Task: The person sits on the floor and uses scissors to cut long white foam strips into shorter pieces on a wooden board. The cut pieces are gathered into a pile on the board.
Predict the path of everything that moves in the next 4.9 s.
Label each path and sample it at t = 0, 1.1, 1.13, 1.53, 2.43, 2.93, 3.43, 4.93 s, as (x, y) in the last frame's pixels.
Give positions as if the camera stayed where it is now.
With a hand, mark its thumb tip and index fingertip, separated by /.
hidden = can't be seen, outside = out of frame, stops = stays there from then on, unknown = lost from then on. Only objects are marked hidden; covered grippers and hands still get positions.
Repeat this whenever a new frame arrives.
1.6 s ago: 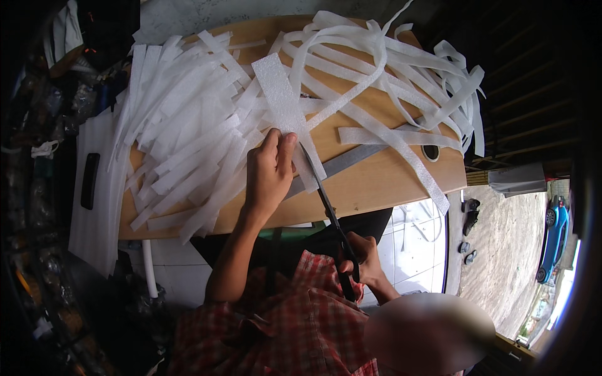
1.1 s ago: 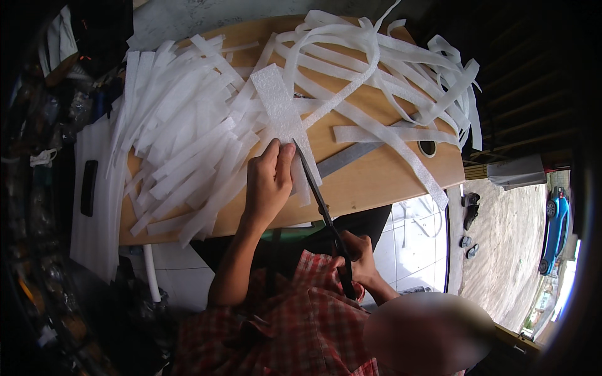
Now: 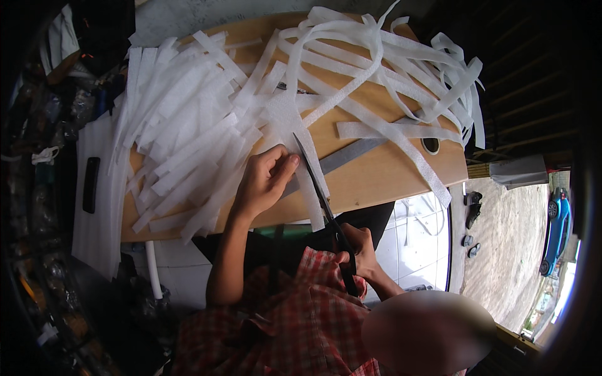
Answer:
black scissors: (326, 207) (323, 207) (323, 208) (321, 204) (366, 175) (386, 184) (385, 190) (387, 176)
short white foam piece: (298, 155) (301, 184) (301, 185) (297, 193) (290, 168) (161, 55) hidden hidden
long white foam strip: (406, 131) (406, 131) (406, 131) (406, 131) (406, 131) (406, 131) (415, 132) (364, 142)
left hand: (295, 157)/(290, 170) (281, 149)/(278, 164) (281, 149)/(278, 164) (281, 150)/(281, 158) (303, 175)/(305, 166) (159, 66)/(155, 57) (345, 130)/(349, 119) (254, 186)/(260, 176)
right hand: (336, 262)/(341, 247) (330, 258)/(339, 241) (331, 259)/(340, 243) (331, 257)/(339, 241) (374, 220)/(365, 214) (391, 219)/(380, 217) (394, 230)/(384, 228) (401, 199)/(391, 201)

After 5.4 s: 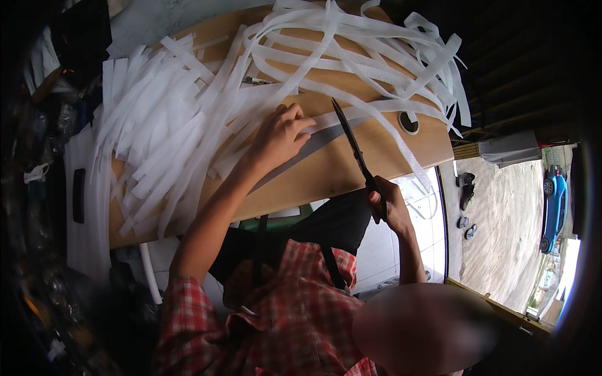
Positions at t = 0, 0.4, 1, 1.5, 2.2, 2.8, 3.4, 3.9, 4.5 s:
black scissors: (359, 158) (350, 180) (344, 180) (336, 176) (322, 187) (314, 149) (302, 192) (302, 186) (300, 182)
long white foam strip: (350, 113) (345, 113) (345, 115) (339, 113) (372, 103) stops
short white foam piece: hidden hidden hidden hidden (265, 149) (243, 95) (239, 78) (246, 83) (258, 94)
left hand: (307, 136)/(312, 125) (300, 133)/(308, 122) (305, 126)/(304, 124) (299, 127)/(295, 125) (234, 87)/(229, 86) (245, 102)/(248, 111) (237, 87)/(232, 93) (247, 90)/(237, 97) (257, 101)/(253, 115)
right hand: (368, 194)/(368, 194) (365, 221)/(364, 220) (365, 218)/(363, 223) (357, 206)/(354, 214) (314, 227)/(321, 217) (323, 209)/(308, 188) (322, 257)/(318, 230) (310, 252)/(318, 228) (305, 248)/(318, 229)

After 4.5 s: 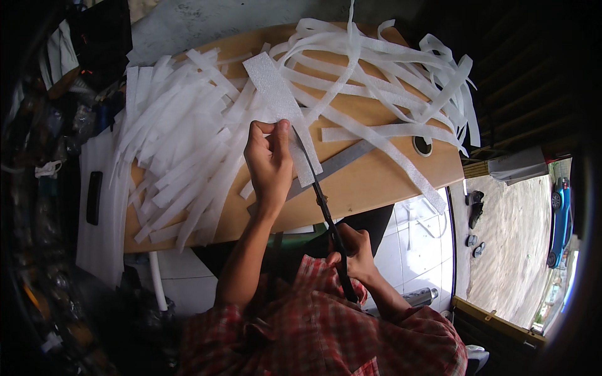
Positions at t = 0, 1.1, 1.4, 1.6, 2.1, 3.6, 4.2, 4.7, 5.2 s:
black scissors: (322, 200) (326, 196) (320, 201) (322, 201) (324, 196) (320, 199) (316, 199) (321, 209) (385, 191)
short white foam piece: (287, 115) (299, 118) (290, 121) (293, 123) (297, 128) (303, 174) (297, 192) (261, 199) (325, 166)
left hand: (286, 122)/(281, 135) (248, 192)/(257, 154) (286, 138)/(288, 145) (292, 137)/(293, 147) (293, 137)/(293, 146) (289, 146)/(285, 158) (289, 163)/(284, 172) (260, 155)/(264, 163) (329, 182)/(330, 152)
right hand: (325, 263)/(336, 246) (330, 255)/(340, 243) (327, 261)/(333, 244) (328, 262)/(331, 243) (328, 254)/(335, 238) (328, 254)/(334, 241) (331, 250)/(334, 241) (328, 243)/(332, 236) (390, 227)/(381, 226)

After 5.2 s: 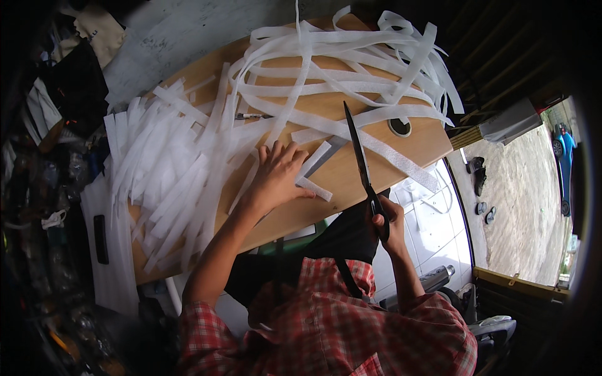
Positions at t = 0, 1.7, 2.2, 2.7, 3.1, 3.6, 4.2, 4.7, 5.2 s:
black scissors: (366, 182) (357, 197) (394, 207) (384, 162) (363, 175) (363, 179) (354, 207) (338, 191) (335, 190)
long white foam strip: (374, 116) (374, 116) (375, 113) (344, 125) (326, 155) (322, 144) (330, 146) (331, 136) (360, 129)
right hand: (374, 218)/(371, 217) (372, 233)/(371, 230) (413, 233)/(393, 236) (408, 183)/(387, 191) (389, 194)/(371, 199) (388, 202)/(371, 205) (384, 241)/(378, 241) (357, 222)/(368, 222) (356, 227)/(366, 221)

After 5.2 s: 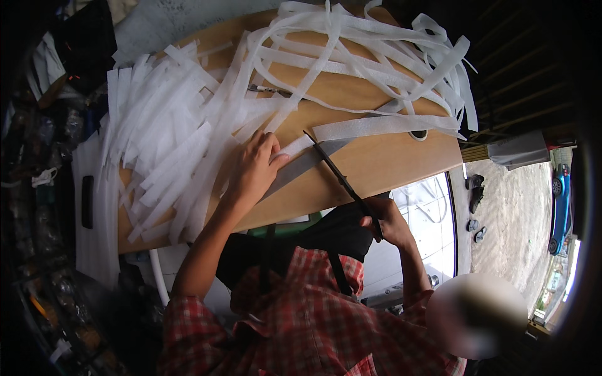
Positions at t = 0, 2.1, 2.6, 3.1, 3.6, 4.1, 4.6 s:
long white foam strip: (381, 124) (317, 140) (316, 137) (308, 139) (307, 141) (278, 162) (280, 160)
left hand: (286, 155)/(274, 149) (264, 181)/(262, 158) (263, 181)/(259, 157) (259, 179)/(259, 160) (248, 177)/(256, 162) (246, 178)/(255, 164) (265, 179)/(258, 167)
right hand: (359, 222)/(368, 218) (375, 228)/(366, 224) (375, 220)/(369, 221) (362, 218)/(366, 215) (364, 218)/(362, 211) (359, 220)/(358, 207) (371, 232)/(360, 230)

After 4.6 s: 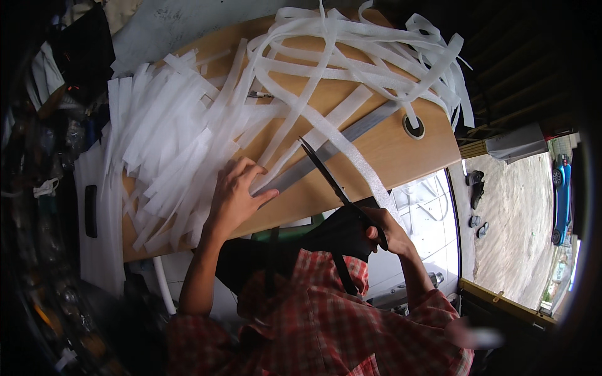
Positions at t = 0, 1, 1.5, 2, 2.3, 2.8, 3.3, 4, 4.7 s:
black scissors: (339, 192) (333, 161) (309, 113) (334, 120) (280, 158) (291, 168) (376, 167) (397, 163) (361, 146)
long white foam strip: (280, 164) (166, 135) (254, 178) (227, 204) (243, 161) (135, 117) hidden hidden hidden
short white foam piece: (340, 113) (235, 114) (293, 141) (311, 110) (259, 142) (136, 112) hidden hidden hidden
long wide white foam strip: (322, 125) (322, 125) (322, 125) (322, 125) (322, 125) (322, 125) (322, 125) (373, 26) (301, 115)
long narrow white foam strip: (323, 64) (323, 64) (323, 64) (323, 64) (323, 64) (323, 64) (323, 64) outside outside
left hand: (266, 184)/(259, 172) (154, 140)/(162, 141) (248, 206)/(250, 203) (226, 214)/(240, 213) (243, 163)/(244, 148) (146, 126)/(132, 113) (297, 131)/(291, 102) outside (133, 16)/(142, 10)
right hand: (372, 231)/(362, 230) (360, 217)/(355, 206) (302, 147)/(302, 153) (323, 156)/(314, 141) (274, 194)/(286, 189) (295, 219)/(310, 213) (362, 217)/(365, 207) (385, 216)/(382, 203) (344, 196)/(351, 186)

